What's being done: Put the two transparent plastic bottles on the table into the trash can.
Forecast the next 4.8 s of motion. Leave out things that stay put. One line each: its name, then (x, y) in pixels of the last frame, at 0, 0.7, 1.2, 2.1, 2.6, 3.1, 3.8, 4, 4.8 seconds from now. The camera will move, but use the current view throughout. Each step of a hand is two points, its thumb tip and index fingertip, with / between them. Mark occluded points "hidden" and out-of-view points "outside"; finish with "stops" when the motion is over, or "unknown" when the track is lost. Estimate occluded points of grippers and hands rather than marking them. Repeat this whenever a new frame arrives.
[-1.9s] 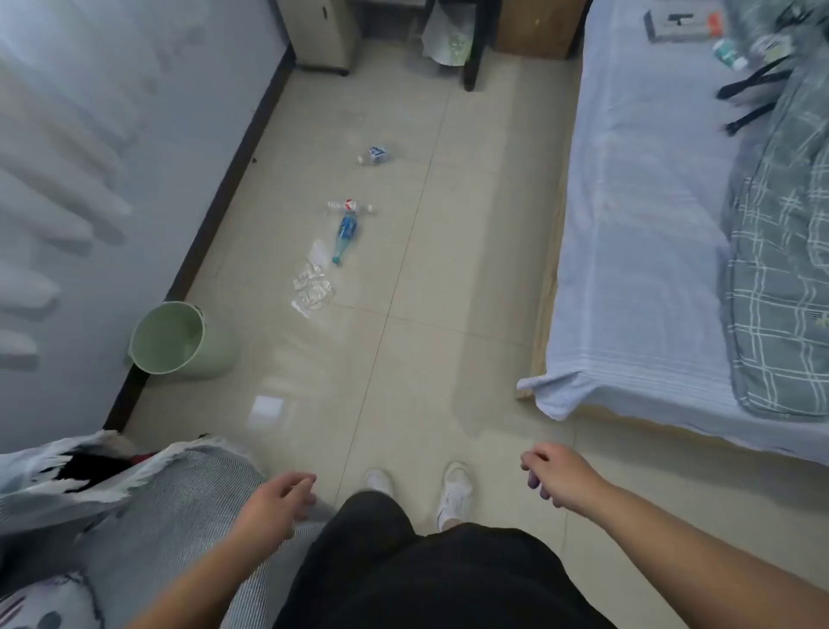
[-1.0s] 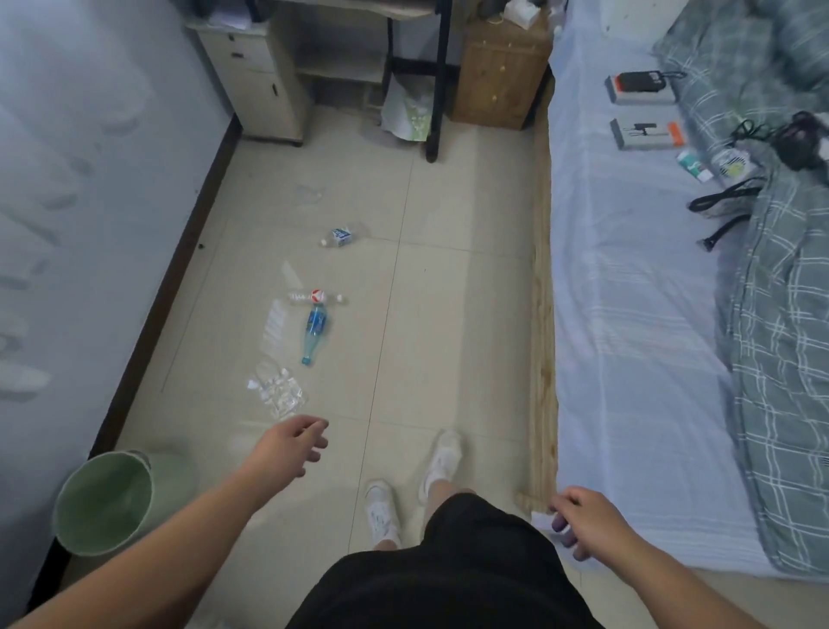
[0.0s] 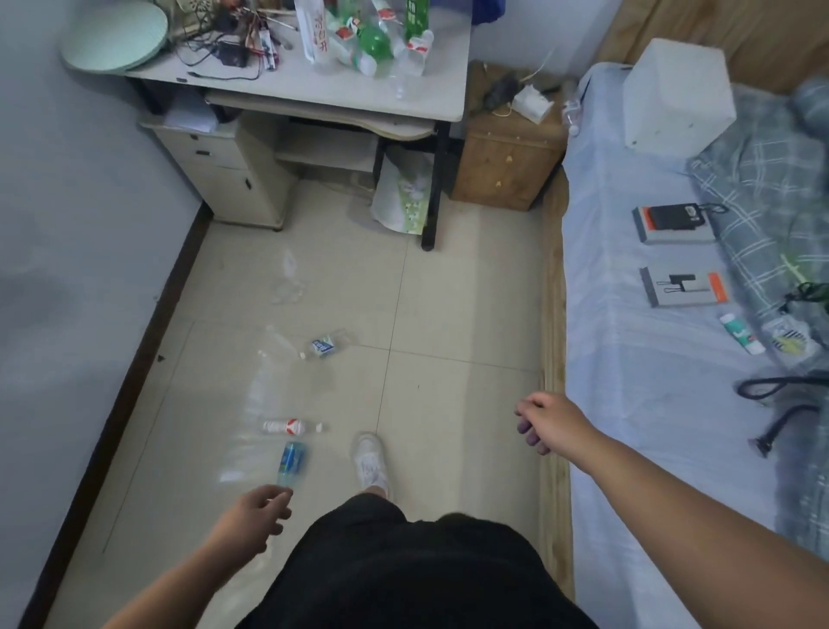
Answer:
clear bottle with white label and red characters: (312, 30) (312, 30) (312, 30) (312, 30) (300, 12) (307, 74) (392, 299) (412, 349) (457, 472)
clear bottle with red swoosh label: (411, 62) (411, 62) (411, 62) (410, 58) (419, 61) (415, 52) (356, 159) (344, 194) (239, 407)
left hand: (285, 497)/(293, 502) (315, 201)/(320, 209) (315, 186)/(321, 187) (321, 24)/(279, 3) outside/(299, 1) (327, 50)/(305, 69) (391, 274)/(383, 297) (410, 327)/(405, 346) (441, 455)/(452, 484)
right hand: (523, 410)/(520, 421) (532, 279)/(531, 291) (485, 117)/(484, 125) (388, 49)/(422, 57) (408, 57)/(428, 59) (419, 58)/(407, 39) (364, 154)/(338, 167) (352, 204)/(332, 206) (254, 417)/(240, 420)

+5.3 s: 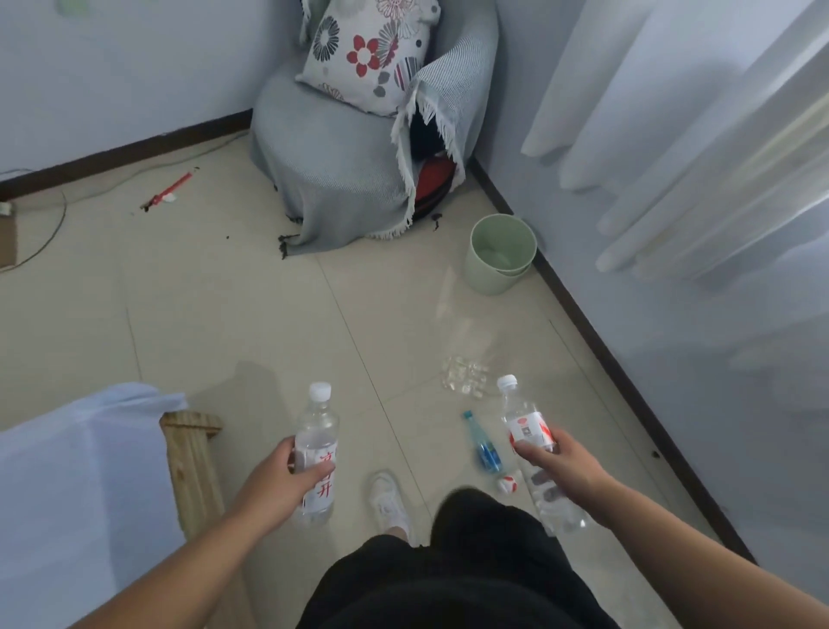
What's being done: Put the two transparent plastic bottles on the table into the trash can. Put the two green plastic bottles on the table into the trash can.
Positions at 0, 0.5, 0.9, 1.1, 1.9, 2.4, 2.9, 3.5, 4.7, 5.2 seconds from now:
clear bottle with white label and red characters: (316, 457) (347, 270) (334, 206) (338, 163) (459, 130) (487, 211) (486, 239) (505, 207) hidden hidden
clear bottle with red swoosh label: (539, 453) (529, 331) (508, 183) (496, 161) (517, 182) (504, 217) (495, 245) (509, 222) hidden hidden
left hand: (331, 466)/(316, 447) (358, 282)/(346, 272) (342, 220)/(332, 215) (346, 180)/(338, 175) (468, 138)/(459, 144) (496, 211)/(492, 218) (497, 247)/(491, 247) (483, 206)/(482, 211) (470, 266)/(465, 272) (510, 398)/(503, 402)
right hand: (514, 447)/(528, 437) (508, 337)/(521, 342) (492, 189)/(505, 201) (484, 172)/(498, 188) (510, 207)/(510, 222) (503, 225)/(505, 242) (498, 252)/(493, 260) (501, 253)/(494, 257) (286, 353)/(289, 346) (337, 564)/(343, 555)

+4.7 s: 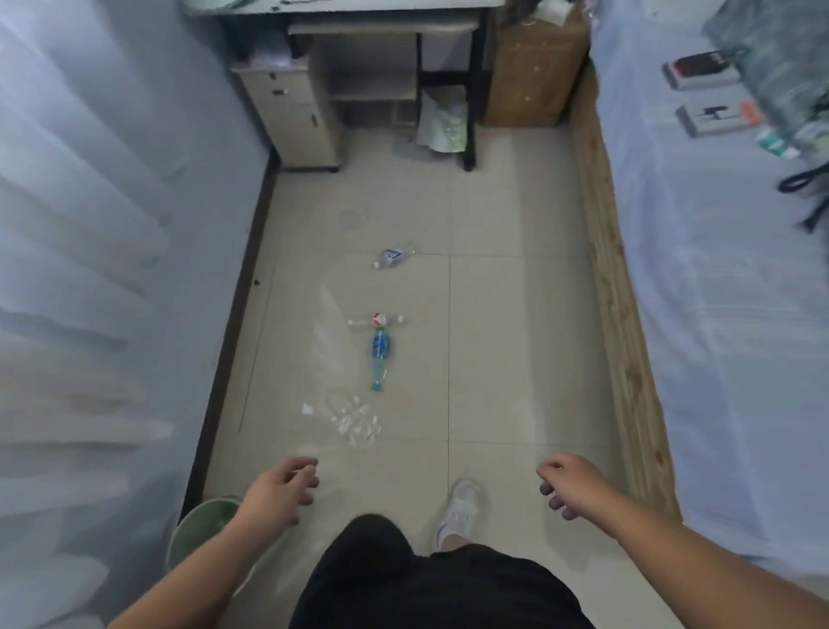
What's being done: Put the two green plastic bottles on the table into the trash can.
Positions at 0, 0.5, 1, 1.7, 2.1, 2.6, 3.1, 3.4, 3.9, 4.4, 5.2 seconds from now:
clear bottle with fruit label and green neck band: hidden outside outside outside outside outside outside outside outside outside (505, 152)
green tea bottle with green label: hidden outside outside outside outside outside outside outside outside outside (424, 53)
left hand: (309, 470)/(318, 468) (361, 326)/(368, 327) (416, 126)/(423, 128) (390, 89)/(395, 93) outside outside outside outside outside outside (513, 122)/(510, 153)
right hand: (549, 479)/(544, 486) (554, 277)/(547, 283) (583, 227)/(577, 231) (528, 17)/(525, 21) (529, 26)/(527, 31) outside outside outside outside outside (427, 54)/(415, 59)

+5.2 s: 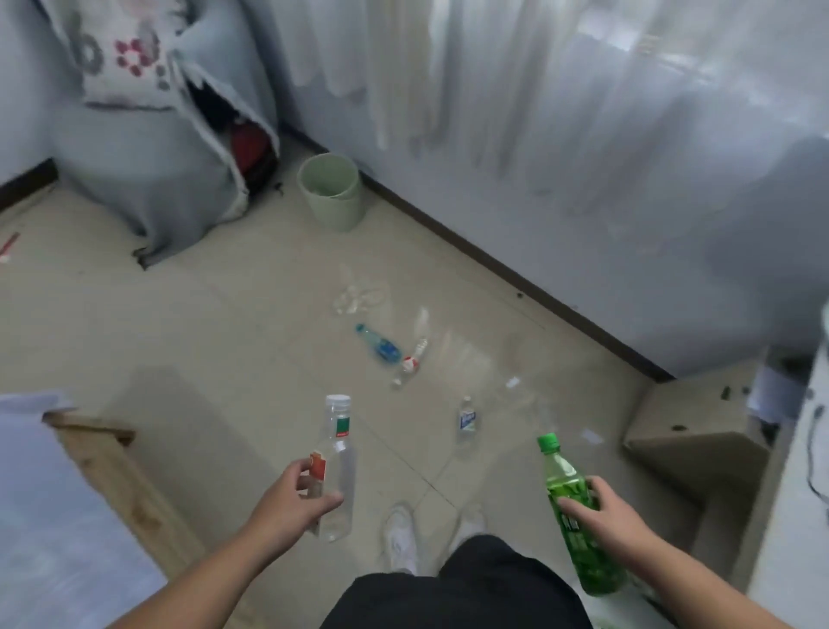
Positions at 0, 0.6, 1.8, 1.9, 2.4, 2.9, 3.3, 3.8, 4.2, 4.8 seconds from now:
clear bottle with fruit label and green neck band: (333, 471) (221, 471) (109, 190) (103, 182) (100, 69) (193, 41) (257, 75) (300, 144) (311, 137) (311, 137)
green tea bottle with green label: (578, 517) (428, 332) (278, 143) (262, 113) (246, 79) (274, 86) (298, 107) (315, 158) (326, 145) (326, 145)
left hand: (342, 496)/(320, 466) (247, 481)/(209, 476) (121, 199)/(101, 204) (115, 194)/(99, 196) (105, 81)/(107, 89) (191, 56)/(193, 56) (257, 83)/(262, 92) (308, 144)/(304, 157) (307, 147)/(304, 154) (260, 61)/(260, 73)
right hand: (555, 502)/(570, 493) (404, 332)/(422, 319) (262, 147)/(289, 154) (246, 116)/(274, 125) (240, 84)/(266, 99) (276, 95)/(298, 115) (309, 114)/(314, 138) (325, 160)/(325, 181) (324, 166)/(322, 177) (286, 103)/(283, 110)

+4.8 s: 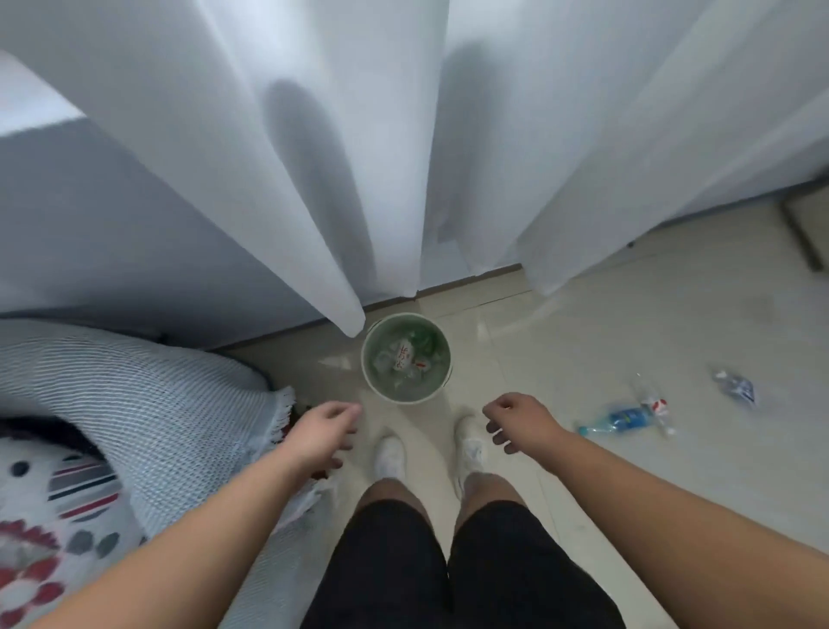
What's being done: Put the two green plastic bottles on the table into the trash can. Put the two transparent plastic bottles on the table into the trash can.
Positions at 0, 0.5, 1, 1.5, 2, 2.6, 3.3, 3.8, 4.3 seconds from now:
left hand: (357, 403)/(358, 410) (351, 458)/(353, 455) (569, 546)/(568, 550) outside outside outside outside outside outside
right hand: (489, 409)/(488, 419) (618, 626)/outside outside outside outside outside outside outside outside

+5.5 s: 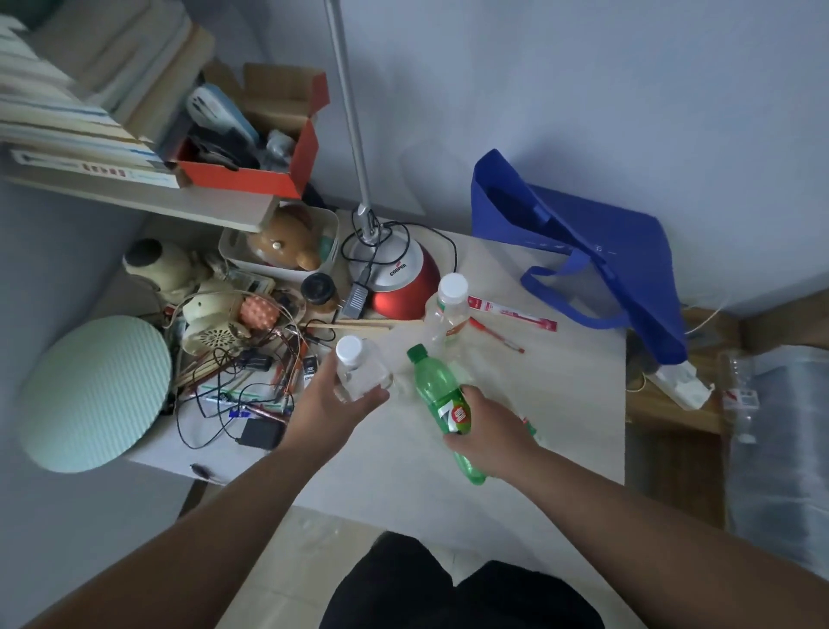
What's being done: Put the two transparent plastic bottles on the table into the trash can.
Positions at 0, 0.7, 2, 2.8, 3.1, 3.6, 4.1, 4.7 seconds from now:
ribbed clear water bottle with red and white label: (363, 371) outside outside outside hidden hidden hidden outside
green 7up bottle: (448, 412) (458, 560) outside outside outside hidden hidden outside
left hand: (386, 391)/(359, 361) outside outside unknown
right hand: (447, 435)/(460, 392) (474, 599)/(444, 541) outside outside outside unknown

